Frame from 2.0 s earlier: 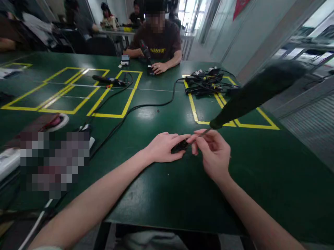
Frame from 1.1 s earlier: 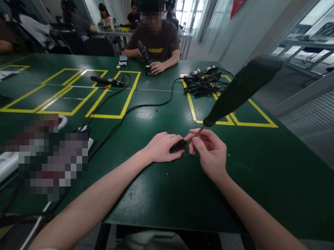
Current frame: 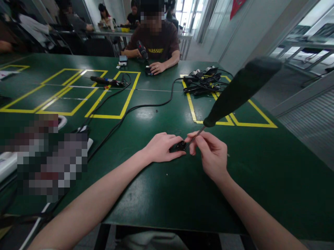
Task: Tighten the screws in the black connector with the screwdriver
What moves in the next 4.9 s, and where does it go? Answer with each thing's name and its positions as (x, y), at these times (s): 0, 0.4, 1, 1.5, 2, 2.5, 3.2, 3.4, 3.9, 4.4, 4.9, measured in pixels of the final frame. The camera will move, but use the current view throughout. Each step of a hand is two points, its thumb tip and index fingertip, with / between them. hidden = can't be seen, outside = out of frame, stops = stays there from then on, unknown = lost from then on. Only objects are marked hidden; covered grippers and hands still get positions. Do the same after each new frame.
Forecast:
dark green-handled screwdriver: (233, 99) (232, 99) (240, 96) (238, 97) (238, 99) (242, 97) (234, 100) (238, 96) (237, 94) (236, 99) (239, 97)
right hand: (195, 136)/(189, 137) (196, 136)/(192, 138) (196, 135)/(194, 135) (196, 135)/(189, 135) (195, 137)/(192, 136) (196, 134)/(195, 133) (192, 137)/(193, 139) (195, 136)/(192, 136) (195, 135)/(194, 135) (196, 136)/(189, 139) (196, 136)/(190, 138)

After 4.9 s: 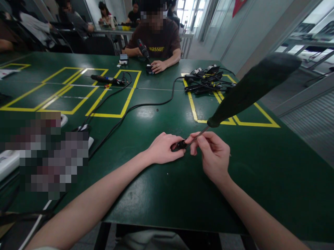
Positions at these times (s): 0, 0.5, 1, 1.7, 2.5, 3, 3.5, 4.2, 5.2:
dark green-handled screwdriver: (241, 96) (251, 95) (266, 91) (263, 97) (261, 104) (263, 102) (261, 101) (239, 101) (219, 99)
left hand: (184, 151)/(180, 151) (184, 151)/(179, 151) (190, 157)/(176, 149) (187, 154)/(174, 149) (186, 154)/(175, 150) (187, 154)/(174, 150) (187, 154)/(175, 150) (186, 154)/(175, 150) (184, 154)/(175, 149)
right hand: (197, 136)/(191, 137) (199, 136)/(192, 137) (204, 136)/(198, 136) (200, 136)/(194, 138) (195, 139)/(190, 143) (197, 138)/(192, 141) (192, 140)/(190, 141) (189, 142)/(189, 141) (191, 139)/(189, 134)

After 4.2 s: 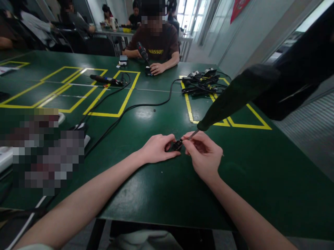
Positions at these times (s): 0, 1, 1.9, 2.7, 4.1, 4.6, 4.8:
dark green-handled screwdriver: (228, 103) (211, 101) (211, 97) (216, 97) (215, 97) (215, 99) (219, 96)
right hand: (183, 141)/(183, 140) (184, 138)/(183, 134) (182, 138)/(185, 130) (184, 138)/(179, 135) stops

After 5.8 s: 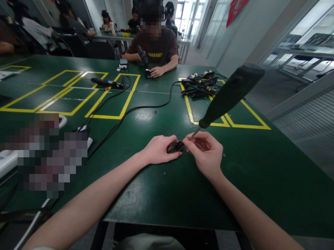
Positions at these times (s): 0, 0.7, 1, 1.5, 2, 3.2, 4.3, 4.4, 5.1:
dark green-handled screwdriver: (222, 101) (214, 97) (220, 100) (226, 106) (220, 102) (222, 102) (219, 99) (218, 97) (225, 102)

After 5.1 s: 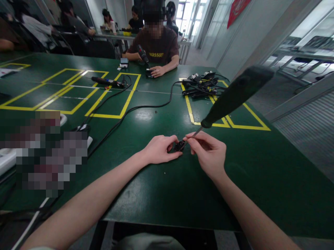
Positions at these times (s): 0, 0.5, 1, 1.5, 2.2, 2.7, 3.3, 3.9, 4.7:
left hand: (181, 154)/(175, 149) (181, 154)/(174, 150) (181, 154)/(174, 150) (181, 154)/(174, 150) (181, 154)/(178, 147) (182, 153)/(183, 144) (182, 154)/(180, 147) (183, 154)/(173, 149) (184, 156)/(171, 149)

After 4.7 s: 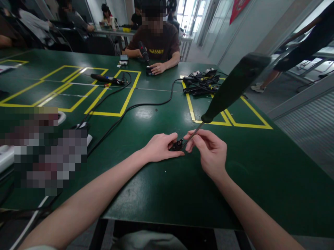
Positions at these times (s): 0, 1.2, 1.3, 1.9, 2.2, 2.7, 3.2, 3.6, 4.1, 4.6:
dark green-handled screwdriver: (226, 94) (245, 99) (244, 98) (237, 99) (233, 97) (237, 95) (237, 98) (236, 97) (232, 95) (236, 96)
right hand: (192, 135)/(189, 135) (192, 134)/(188, 135) (192, 134)/(194, 134) (191, 136)/(194, 139) (190, 136)/(191, 136) (192, 134)/(194, 135) (190, 136)/(194, 139) (190, 136)/(191, 138) (192, 135)/(189, 137) (194, 134)/(189, 136)

